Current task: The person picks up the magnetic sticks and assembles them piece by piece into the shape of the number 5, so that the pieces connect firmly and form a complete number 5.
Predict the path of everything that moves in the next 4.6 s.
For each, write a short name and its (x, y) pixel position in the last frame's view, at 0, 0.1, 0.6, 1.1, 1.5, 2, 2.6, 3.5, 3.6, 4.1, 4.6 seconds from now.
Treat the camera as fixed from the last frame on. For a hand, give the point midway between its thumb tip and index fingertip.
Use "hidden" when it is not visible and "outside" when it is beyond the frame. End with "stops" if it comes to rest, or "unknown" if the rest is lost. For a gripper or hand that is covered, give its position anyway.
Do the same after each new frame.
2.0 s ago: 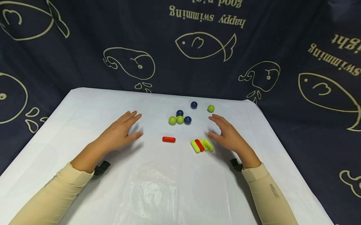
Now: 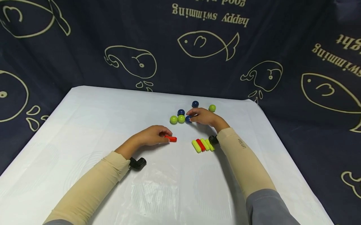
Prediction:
red magnetic stick: (170, 139) (170, 139) (171, 139) (170, 139) (170, 137) (171, 136) (173, 136) (174, 136) (174, 135) (176, 134) (177, 134)
blue magnetic ball: (189, 119) (189, 119) (192, 118) (194, 122) (192, 128) (186, 136) (184, 136) (184, 136) (185, 136) (186, 135) (188, 135)
left hand: (170, 139) (170, 139) (169, 140) (169, 140) (169, 139) (170, 137) (171, 137) (171, 136) (170, 135) (170, 128) (176, 114)
right hand: (189, 118) (189, 118) (192, 117) (193, 121) (190, 129) (185, 136) (183, 137) (183, 137) (184, 137) (185, 136) (187, 135)

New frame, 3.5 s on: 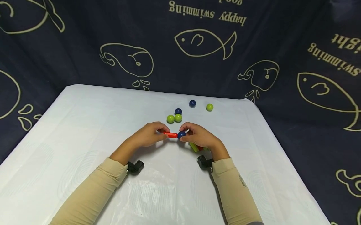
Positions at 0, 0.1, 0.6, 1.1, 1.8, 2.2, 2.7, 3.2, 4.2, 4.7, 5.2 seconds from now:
red magnetic stick: (171, 135) (171, 134) (173, 134) (174, 133) (176, 132) (176, 132) (177, 131) (177, 131) (178, 130) (176, 132) (176, 133)
blue magnetic ball: (181, 135) (182, 135) (183, 134) (185, 134) stops
blue magnetic ball: (178, 111) (178, 111) (178, 111) (178, 111) (179, 112) (180, 111) (177, 108) (172, 106) (164, 128) (165, 131) (165, 132)
left hand: (168, 135) (167, 134) (167, 127) (173, 113) (180, 110) (179, 110) (178, 106) (173, 105) (165, 128) (166, 131) (167, 132)
right hand: (181, 137) (181, 136) (183, 135) (184, 134) stops

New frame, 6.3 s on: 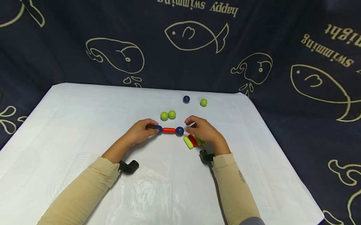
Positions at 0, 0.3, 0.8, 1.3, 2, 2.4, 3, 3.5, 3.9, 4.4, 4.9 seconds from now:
red magnetic stick: (193, 141) (193, 141) (192, 140) (191, 137) (190, 136) (191, 131) (184, 126) (175, 128) (169, 132) (163, 136) (159, 141)
right hand: (185, 128) (191, 133) (191, 137) (191, 136) (190, 135) (190, 128) (184, 123) (174, 124) (167, 127) (162, 134) (159, 138)

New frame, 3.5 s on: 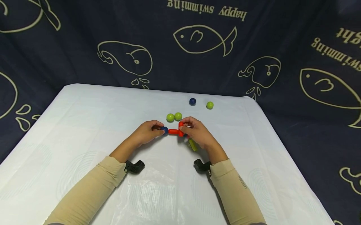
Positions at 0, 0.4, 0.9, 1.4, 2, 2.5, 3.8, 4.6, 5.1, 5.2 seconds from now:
red magnetic stick: (181, 129) (175, 133) (169, 138) (165, 143) stops
right hand: (180, 126) (173, 129) (168, 136) (165, 139) (165, 139) (165, 139) (164, 139) (185, 115) (193, 99) (193, 99)

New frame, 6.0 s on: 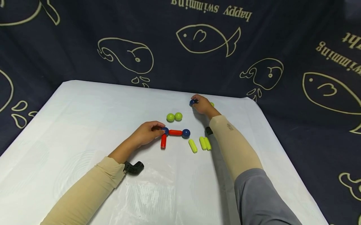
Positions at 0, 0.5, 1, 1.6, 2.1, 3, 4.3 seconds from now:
blue magnetic ball: (193, 103) (192, 102) (192, 104) (190, 112) (185, 124) (174, 143) (166, 154)
right hand: (193, 101) (191, 100) (192, 103) (190, 111) (184, 124) (173, 144) (165, 155)

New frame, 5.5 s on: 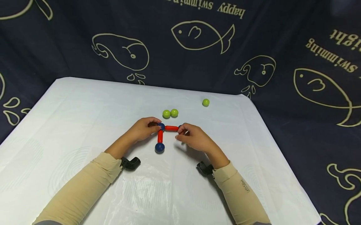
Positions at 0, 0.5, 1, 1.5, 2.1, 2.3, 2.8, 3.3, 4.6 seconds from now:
yellow-green magnetic stick: (189, 141) (189, 141) (187, 141) (184, 142) (177, 145) (175, 147) (172, 148) stops
right hand: (177, 136) (186, 137) (185, 140) (183, 144) (178, 146) (176, 147) (172, 149) (171, 149) (179, 122)

